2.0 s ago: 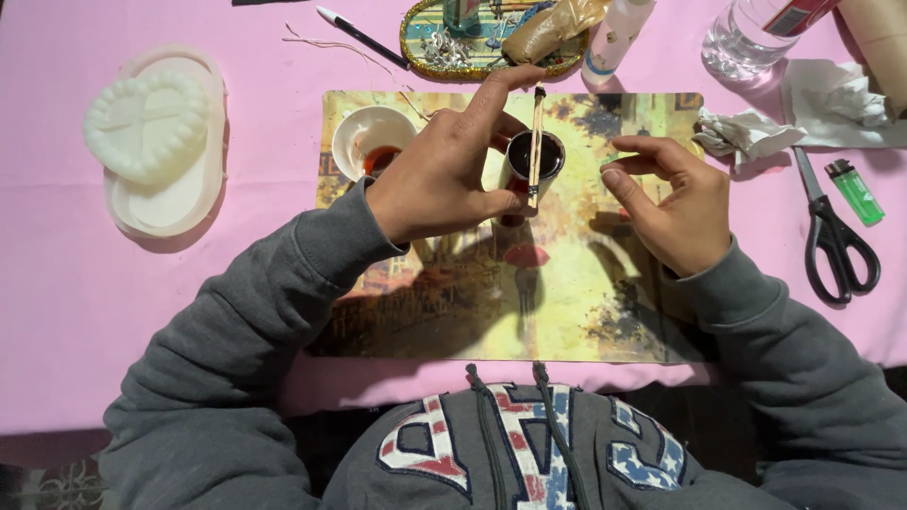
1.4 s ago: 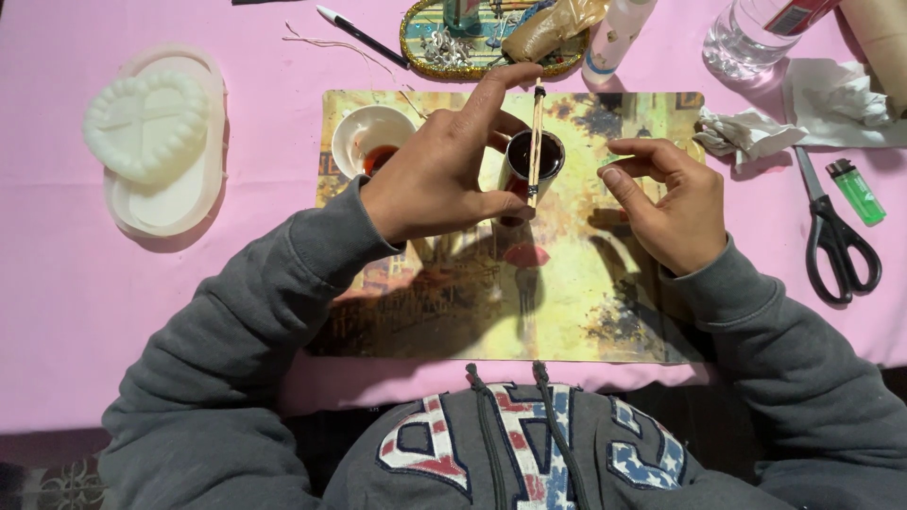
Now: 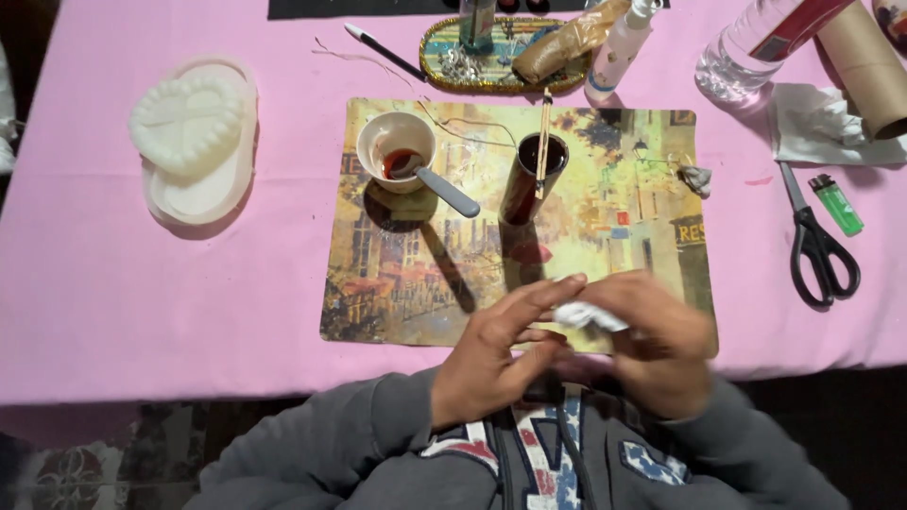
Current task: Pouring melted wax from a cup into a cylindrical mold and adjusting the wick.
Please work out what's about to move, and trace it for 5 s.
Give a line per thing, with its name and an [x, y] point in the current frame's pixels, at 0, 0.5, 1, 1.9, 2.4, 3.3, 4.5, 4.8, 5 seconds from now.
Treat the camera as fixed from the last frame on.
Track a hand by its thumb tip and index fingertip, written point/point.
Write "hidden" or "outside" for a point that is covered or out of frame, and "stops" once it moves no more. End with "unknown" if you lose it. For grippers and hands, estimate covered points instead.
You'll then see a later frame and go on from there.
crumpled white tissue: [588, 317] [552, 335] [547, 333] [533, 332] [482, 284] hidden hidden hidden hidden
left hand: [553, 342]/[578, 283] [529, 344]/[546, 296] [513, 350]/[528, 319] [504, 337]/[505, 321] [442, 318]/[427, 278] stops
right hand: [603, 333]/[583, 290] [569, 333]/[546, 322] [564, 340]/[542, 322] [531, 346]/[522, 328] [488, 303]/[481, 263] [456, 312]/[449, 288] [486, 296]/[484, 283] [463, 288]/[451, 275] [450, 284]/[433, 268]

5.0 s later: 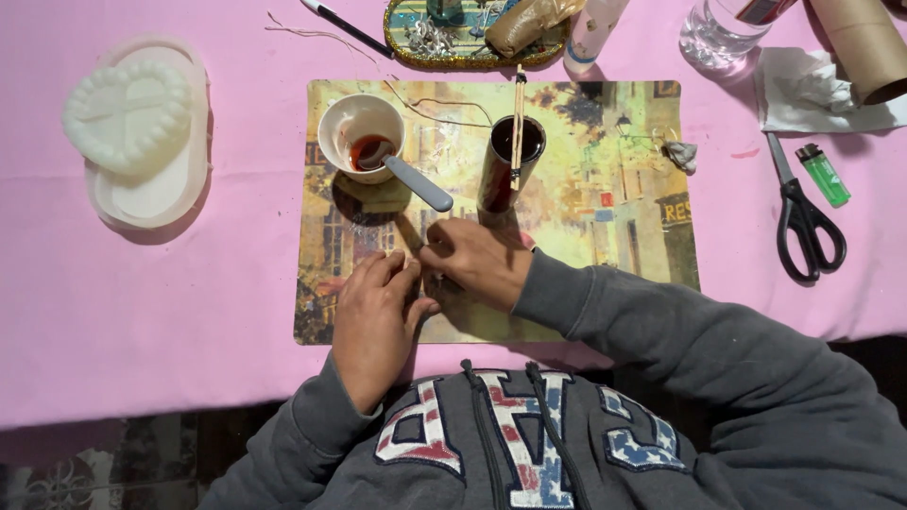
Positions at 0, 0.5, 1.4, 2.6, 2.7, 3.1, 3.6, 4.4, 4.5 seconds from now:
crumpled white tissue: hidden hidden [520, 281] [518, 284] [519, 290] [524, 287] [547, 259] [680, 176] [682, 181]
left hand: [433, 305]/[415, 262] [436, 303]/[415, 259] [500, 304]/[512, 250] [491, 316]/[497, 280] [486, 315]/[500, 283] [495, 314]/[500, 282] [511, 314]/[497, 273] [496, 309]/[492, 295] [487, 303]/[491, 279]
right hand: [443, 266]/[425, 250] [491, 293]/[470, 277] [527, 281]/[515, 264] [509, 287]/[516, 262] [508, 292]/[506, 266] [518, 287]/[524, 269] [565, 247]/[563, 241] [652, 198]/[656, 179] [654, 218]/[625, 212]

